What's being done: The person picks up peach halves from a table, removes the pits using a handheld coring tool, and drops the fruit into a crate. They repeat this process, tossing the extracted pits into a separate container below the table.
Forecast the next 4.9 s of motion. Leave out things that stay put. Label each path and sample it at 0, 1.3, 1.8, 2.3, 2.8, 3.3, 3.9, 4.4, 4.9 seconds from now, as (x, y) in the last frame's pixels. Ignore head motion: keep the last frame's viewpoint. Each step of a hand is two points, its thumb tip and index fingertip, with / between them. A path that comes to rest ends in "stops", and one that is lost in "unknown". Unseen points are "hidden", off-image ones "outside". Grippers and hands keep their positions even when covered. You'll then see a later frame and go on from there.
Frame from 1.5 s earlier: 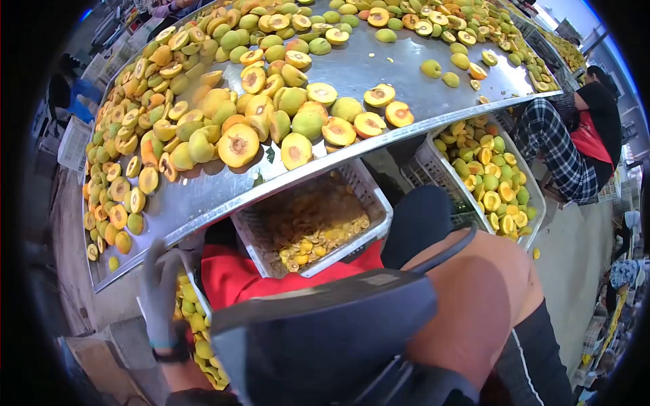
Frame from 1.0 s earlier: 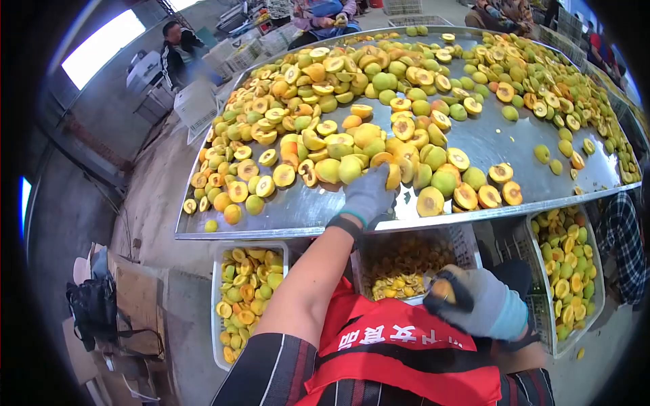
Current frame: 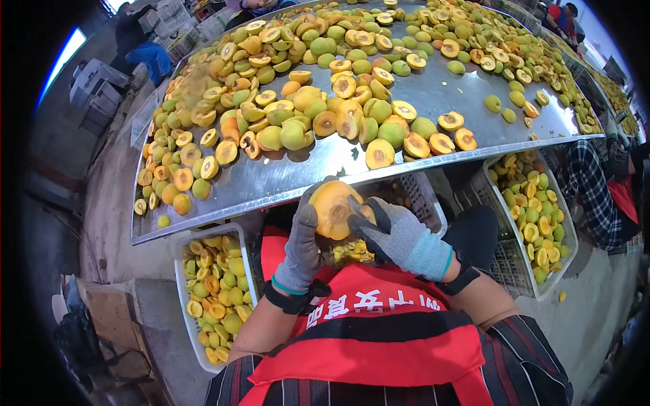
wooden-handled coring tool: (366, 214) (349, 228) (359, 231) (352, 235) (355, 233) (369, 230) (364, 237) stops
large yellow-orange peach half: (334, 209) (343, 216) (343, 221) (334, 226) (340, 219) (346, 213) (349, 228) (350, 219) (356, 218)
left hand: (301, 205)/(334, 186) (309, 204)/(328, 178) (330, 208)/(334, 178) (321, 210)/(328, 183) (335, 203)/(331, 177) (352, 195)/(350, 175) (343, 199)/(354, 195) (343, 204)/(353, 191) (344, 206)/(351, 190)
right hand: (353, 227)/(366, 222) (341, 253)/(335, 244) (344, 247)/(341, 248) (341, 256)/(339, 254) (336, 244)/(338, 250) (350, 242)/(353, 234) (351, 251)/(361, 259) (351, 253)/(355, 246) (360, 256)/(361, 243)

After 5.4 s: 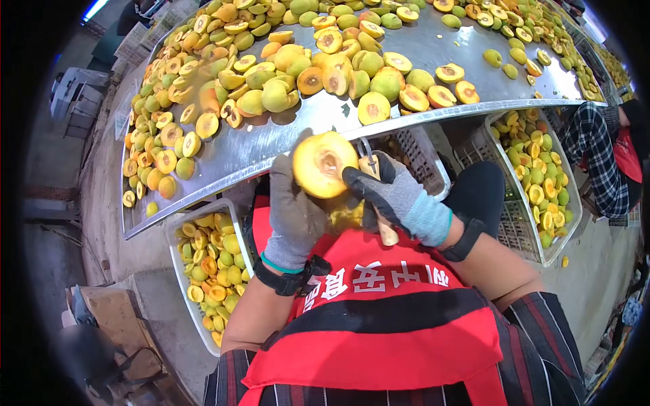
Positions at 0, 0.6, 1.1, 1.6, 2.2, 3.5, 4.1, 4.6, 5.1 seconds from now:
wooden-handled coring tool: (376, 193) (355, 178) (342, 193) (344, 194) (348, 186) (342, 186) (344, 183) (337, 180) (354, 188)
large yellow-orange peach half: (325, 164) (321, 169) (315, 169) (323, 168) (336, 170) (327, 156) (330, 154) (322, 149) (329, 169)
left hand: (274, 157)/(313, 137) (304, 163)/(306, 137) (311, 174)/(281, 142) (307, 160)/(311, 136) (311, 147)/(324, 136) (323, 141)/(322, 132) (320, 137)/(318, 129) (292, 136)/(304, 129) (339, 185)/(313, 135)
right hand: (348, 177)/(359, 172) (349, 194)/(365, 170) (321, 214)/(328, 203) (333, 222)/(330, 211) (345, 210)/(346, 200) (331, 205)/(329, 196) (330, 209)/(331, 207) (332, 197)/(331, 184) (339, 202)/(341, 192)

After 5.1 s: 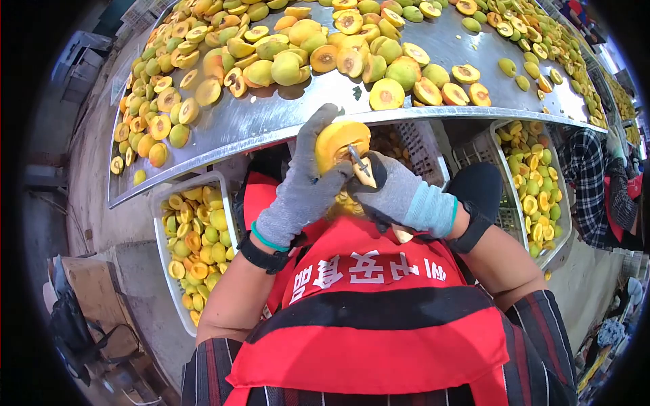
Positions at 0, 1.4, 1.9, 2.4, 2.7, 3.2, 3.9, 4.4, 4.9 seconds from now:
wooden-handled coring tool: (364, 173) (379, 182) (369, 199) (381, 186) (396, 177) (385, 183) (402, 180) (368, 133) (348, 133)
large yellow-orange peach half: (341, 148) (347, 154) (346, 171) (324, 155) (309, 163) (198, 276) hidden hidden hidden
yellow-green peach half: (286, 69) (286, 69) (286, 69) (286, 69) (286, 69) (286, 69) (290, 58) (320, 115) (318, 126)
peach pit with yellow flesh: hidden hidden (357, 185) (348, 174) (362, 172) hidden hidden hidden hidden
left hand: (350, 166)/(329, 111) (351, 179)/(340, 115) (360, 203)/(347, 139) (341, 176)/(313, 123) (305, 176)/(304, 139) (186, 271)/(194, 268) (298, 60)/(286, 46) (278, 85)/(333, 74) (306, 115)/(327, 97)
right hand: (347, 185)/(350, 175) (363, 211)/(364, 184) (365, 215)/(372, 191) (373, 204)/(383, 175) (385, 192)/(395, 173) (377, 195)/(386, 168) (390, 191)/(395, 186) (360, 152)/(368, 125) (346, 158)/(363, 134)

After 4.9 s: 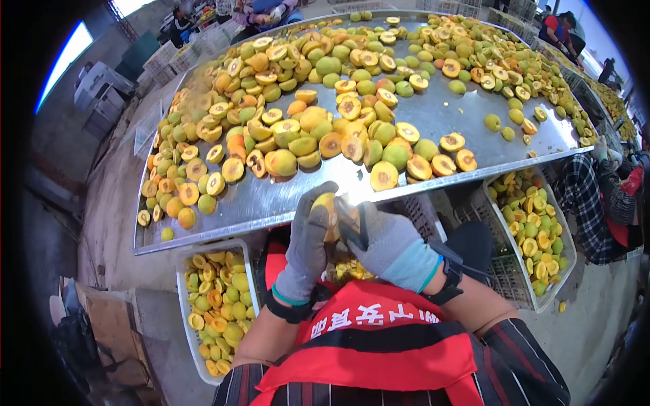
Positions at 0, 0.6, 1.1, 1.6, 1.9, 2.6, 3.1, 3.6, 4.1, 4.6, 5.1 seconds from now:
wooden-handled coring tool: (348, 218) (346, 242) (353, 248) (350, 247) (363, 252) (393, 257) (392, 257) (401, 260) (353, 224) (350, 233) (347, 254)
yellow-green peach half: (326, 213) (327, 219) (336, 226) (339, 220) (340, 215) (290, 223) hidden hidden hidden hidden hidden
yellow peach half: (283, 163) (283, 163) (283, 163) (283, 163) (283, 163) (283, 163) (283, 163) (284, 161) (322, 219) (330, 228) (344, 240)
left hand: (317, 209)/(332, 191) (322, 210)/(336, 202) (348, 222)/(355, 214) (339, 212)/(349, 203) (331, 202)/(345, 188) (253, 214)/(286, 202) (224, 292)/(213, 277) (286, 176)/(278, 156) (287, 203)/(323, 196) (303, 214)/(331, 201) (341, 233)/(345, 222)
right hand: (348, 237)/(360, 218) (337, 260)/(339, 243) (343, 270)/(346, 249) (339, 269)/(344, 257) (346, 263)/(348, 275) (384, 242)/(380, 259) (385, 234)/(379, 258) (394, 235)/(387, 256) (346, 240)/(353, 222) (345, 250)/(359, 237) (344, 273)/(343, 262)

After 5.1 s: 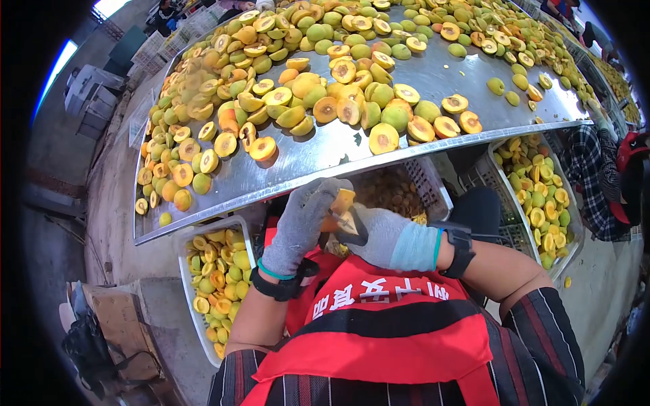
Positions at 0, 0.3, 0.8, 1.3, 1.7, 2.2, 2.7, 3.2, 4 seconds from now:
wooden-handled coring tool: (346, 222) (349, 221) (374, 235) (400, 227) (399, 148) (596, 137) (614, 195) (644, 211) hidden
yellow peach half: (340, 206) (344, 200) (339, 191) hidden hidden hidden hidden hidden hidden
orange peach half: (263, 149) (263, 149) (263, 149) (263, 149) (263, 149) (278, 148) (268, 151) (262, 153) (258, 153)
left hand: (337, 199)/(342, 187) (336, 183)/(351, 181) (308, 174)/(343, 163) (235, 274)/(228, 264) (237, 222)/(223, 205) (284, 166)/(271, 138) (272, 167)/(262, 144) (267, 162)/(260, 148) (267, 163)/(258, 147)
right hand: (344, 243)/(342, 231) (338, 240)/(341, 241) (359, 215)/(357, 240) (389, 213)/(386, 224) (511, 81)/(361, 127) unknown

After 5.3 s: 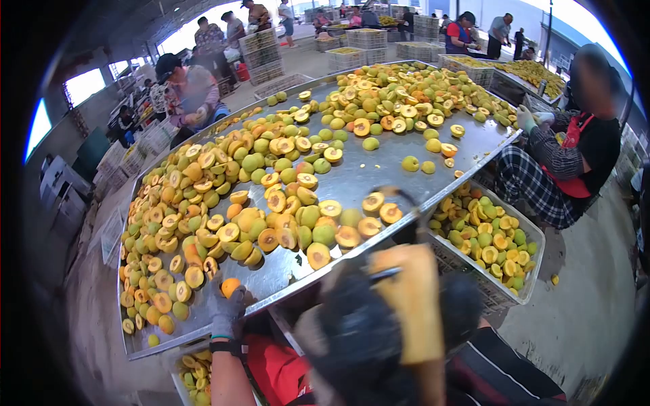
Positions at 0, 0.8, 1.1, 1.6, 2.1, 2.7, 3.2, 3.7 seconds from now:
wooden-handled coring tool: (411, 294) (299, 315) (298, 319) (310, 340) (316, 328) (350, 321) (352, 317) (351, 312)
orange peach half: (231, 287) (254, 321) (253, 319) (263, 320) (273, 310) (209, 371) hidden hidden
pale yellow peach half: (318, 256) (318, 256) (318, 256) (318, 256) (318, 256) (318, 256) (319, 255) (296, 255)
left hand: (243, 291)/(221, 277) (246, 311)/(270, 291) (255, 311)/(267, 291) (268, 306)/(286, 291) (266, 297)/(288, 281) (210, 369)/(204, 363) (313, 260)/(297, 255) (299, 253)/(297, 246)
right hand: (488, 240)/(420, 292) (298, 328)/(305, 314) (293, 330)/(297, 318) (290, 332)/(298, 347) (304, 310)/(304, 330) (340, 299)/(339, 319) (345, 292)/(343, 315) (342, 291)/(339, 312)

